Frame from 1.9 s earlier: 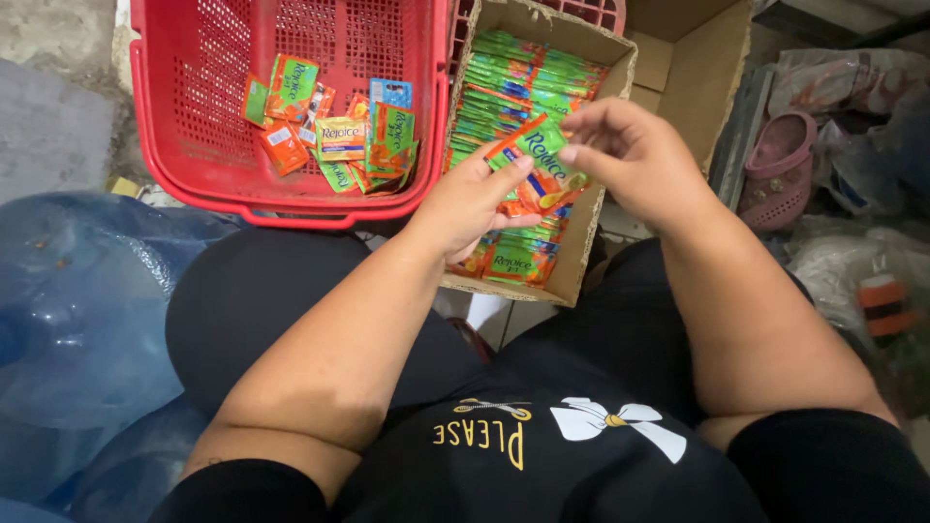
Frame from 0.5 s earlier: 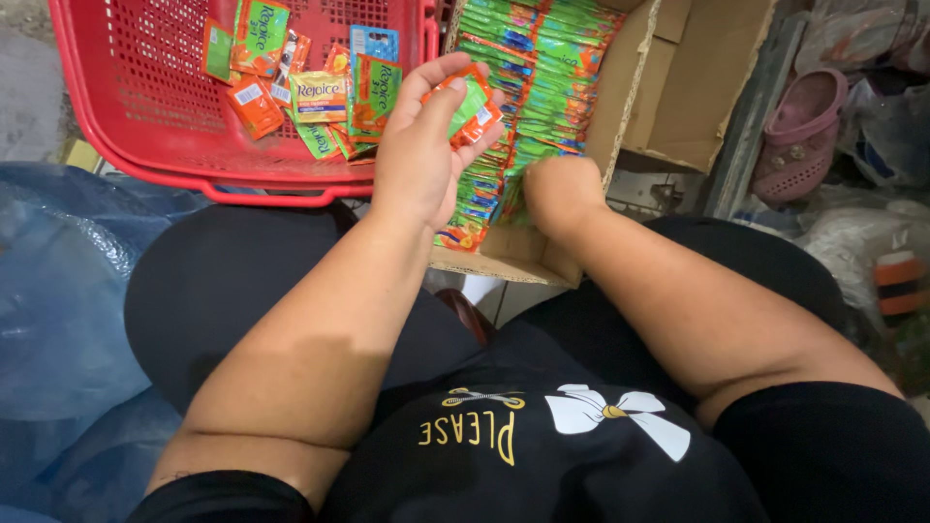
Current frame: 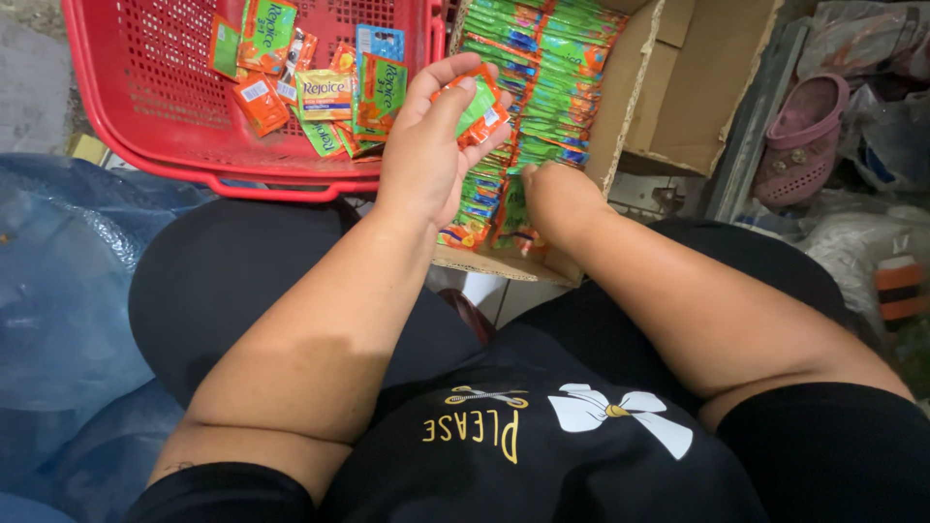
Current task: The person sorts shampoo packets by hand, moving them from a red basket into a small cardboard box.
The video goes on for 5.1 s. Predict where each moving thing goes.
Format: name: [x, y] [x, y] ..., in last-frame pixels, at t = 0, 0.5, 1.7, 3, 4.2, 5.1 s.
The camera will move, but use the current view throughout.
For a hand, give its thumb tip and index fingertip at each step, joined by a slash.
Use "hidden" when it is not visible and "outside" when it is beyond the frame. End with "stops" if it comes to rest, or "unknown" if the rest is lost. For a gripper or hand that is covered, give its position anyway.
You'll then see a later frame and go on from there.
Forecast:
green and orange shampoo packet: [511, 218] [519, 212] [531, 228] hidden hidden hidden
green and orange shampoo packet: [478, 108] [480, 109] [574, 77] [531, 212] hidden hidden
left hand: [466, 85]/[472, 61] [468, 85]/[476, 63] [480, 86]/[526, 102] [506, 107]/[479, 46] outside outside
right hand: [539, 196]/[535, 181] [529, 244]/[516, 235] [622, 63]/[614, 62] [555, 220]/[546, 198] [448, 143]/[468, 131] [387, 125]/[342, 88]

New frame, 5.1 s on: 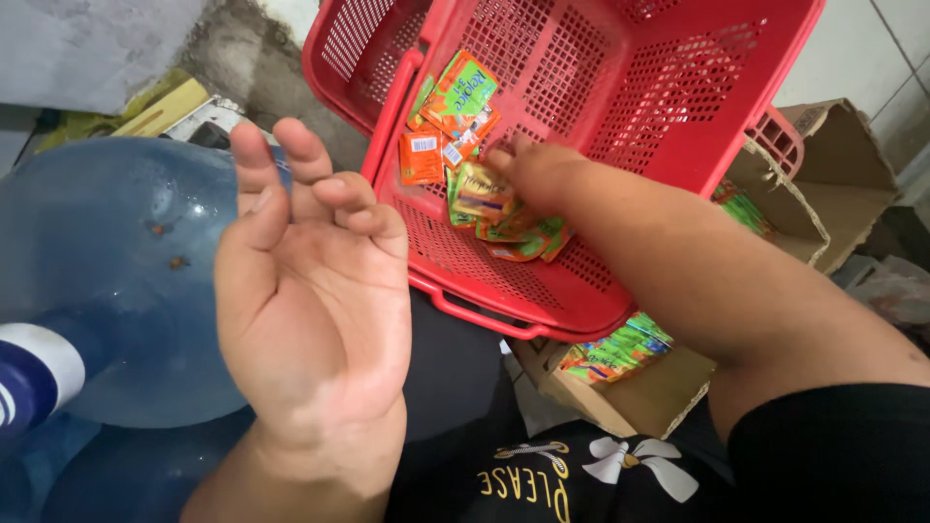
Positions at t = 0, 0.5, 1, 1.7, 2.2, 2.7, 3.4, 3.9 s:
green and orange 3-in-1 shampoo packet: hidden hidden [529, 202] [779, 413] [748, 413] [632, 380] [638, 382] [642, 383]
blue and green shampoo packet: hidden hidden hidden [685, 382] [629, 340] [636, 291] [650, 308] [660, 313]
wide green and orange Rejoice packet: hidden hidden hidden [771, 313] [708, 307] [684, 228] [685, 236] [681, 242]
left hand: [269, 197]/[253, 164] [271, 203]/[258, 159] [319, 187]/[327, 125] [761, 361]/[782, 340] [696, 363]/[708, 331] [693, 286]/[697, 260] [689, 299]/[698, 267] [695, 302]/[699, 268]
right hand: [527, 221]/[489, 164] [530, 230]/[492, 197] [520, 202]/[506, 180] [782, 351]/[818, 344] [744, 371]/[776, 334] [647, 377]/[641, 352] [617, 398]/[582, 374] [668, 330]/[669, 317]

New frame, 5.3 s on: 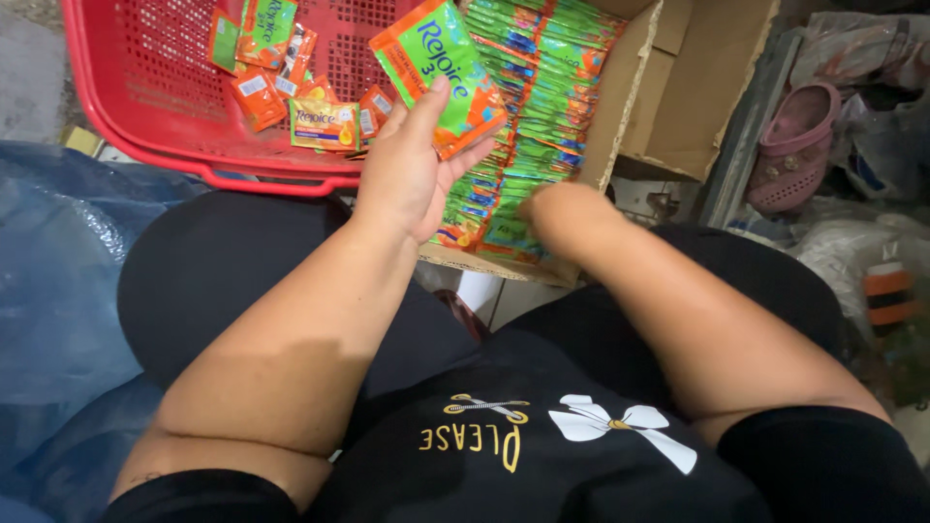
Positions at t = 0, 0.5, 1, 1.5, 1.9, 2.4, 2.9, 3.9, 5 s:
wide green and orange Rejoice packet: [439, 77] [442, 80] [448, 82] [454, 87] [456, 99] [461, 99] stops
left hand: [438, 84]/[453, 80] [439, 89]/[460, 86] [444, 92]/[458, 81] [450, 97]/[462, 83] [450, 105]/[465, 95] [452, 105]/[469, 94] [455, 107]/[473, 95] [460, 104]/[476, 91] [460, 101]/[475, 90]
right hand: [539, 230]/[527, 221] [520, 221]/[519, 216] [504, 224]/[536, 119] [510, 145]/[538, 99] [550, 131]/[566, 49] [546, 130]/[560, 68] [553, 111]/[565, 40] [539, 199]/[546, 124] [526, 212]/[523, 200]

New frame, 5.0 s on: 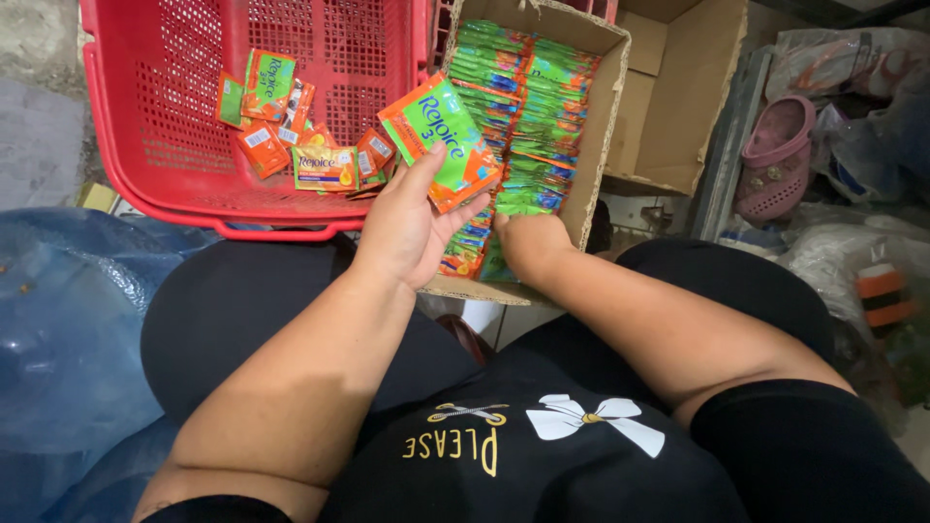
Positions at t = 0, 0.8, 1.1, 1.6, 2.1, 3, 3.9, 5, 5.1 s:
wide green and orange Rejoice packet: [440, 142] [444, 143] [441, 140] [471, 153] [512, 237] hidden [502, 246] hidden hidden
small green Rejoice packet with blue stripe: hidden hidden hidden [423, 163] [410, 134] [436, 146] [463, 167] [501, 211] [503, 212]
left hand: [435, 149]/[450, 136] [439, 151]/[454, 138] [435, 151]/[453, 137] [472, 166]/[475, 139] [413, 124]/[426, 111] [423, 132]/[447, 124] [464, 160]/[448, 139] [472, 166]/[470, 143] [472, 165]/[470, 144]
right hand: [514, 240]/[511, 229] [513, 283]/[497, 278] [518, 246]/[504, 233] [539, 188]/[529, 182] [529, 236]/[526, 222] [515, 249]/[503, 234] [522, 191]/[518, 177] [503, 269]/[504, 234] [503, 267]/[505, 231]

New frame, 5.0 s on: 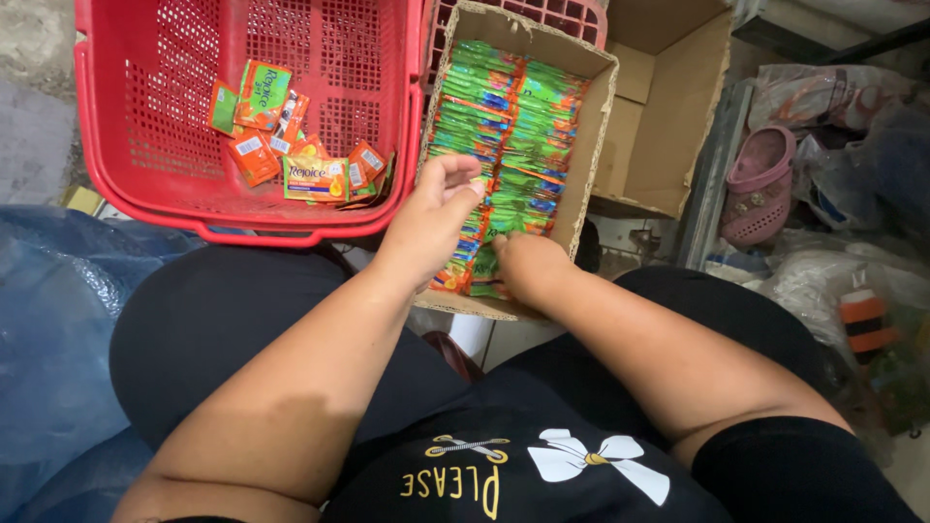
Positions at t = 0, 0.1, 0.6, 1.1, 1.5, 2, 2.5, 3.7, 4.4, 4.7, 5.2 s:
bunch of green and orange shampoo packets: [288, 139] [288, 139] [288, 139] [288, 139] [288, 139] [288, 139] [288, 139] [288, 139] [294, 180] [289, 181] [299, 174]
left hand: [478, 187]/[475, 164] [478, 186]/[475, 165] [493, 206]/[493, 189] [493, 295]/[491, 289] [499, 279]/[499, 261] [491, 286]/[486, 285] [75, 134]/outside [200, 173]/[162, 126] stops
right hand: [503, 287]/[505, 252] [503, 285]/[505, 250] [513, 268]/[513, 231] [522, 254]/[519, 234] [512, 274]/[510, 263] [518, 287]/[515, 283] [402, 242]/[393, 228] [331, 154]/[300, 115] [343, 193]/[307, 156] [339, 199]/[302, 171] [357, 186]/[315, 160]

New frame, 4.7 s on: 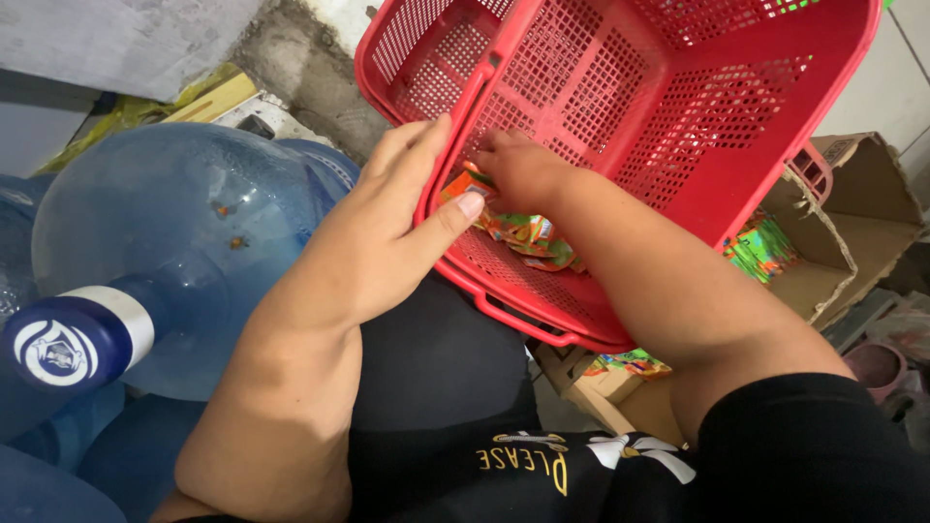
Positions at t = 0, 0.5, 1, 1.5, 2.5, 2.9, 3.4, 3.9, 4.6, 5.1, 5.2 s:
bunch of green and orange shampoo packets: [511, 219] [526, 216] [522, 215] [522, 215] [531, 221] [538, 180] [570, 237] [575, 238] outside outside outside
left hand: [469, 207]/[446, 118] [471, 205]/[447, 115] [470, 203]/[449, 114] [470, 203]/[449, 114] [471, 204]/[449, 115] [466, 208]/[449, 114] [468, 212]/[447, 118] [470, 208]/[451, 116] [719, 422]/[744, 278] [764, 439]/[784, 401] [741, 431]/[770, 399]
right hand: [488, 210]/[464, 161] [517, 209]/[481, 155] [521, 218]/[499, 152] [526, 238]/[496, 186] [511, 204]/[484, 179] [533, 179]/[512, 161] [560, 249]/[562, 224] [556, 242]/[518, 207] [760, 474]/[803, 372] [785, 440]/[860, 412] [775, 431]/[844, 396]

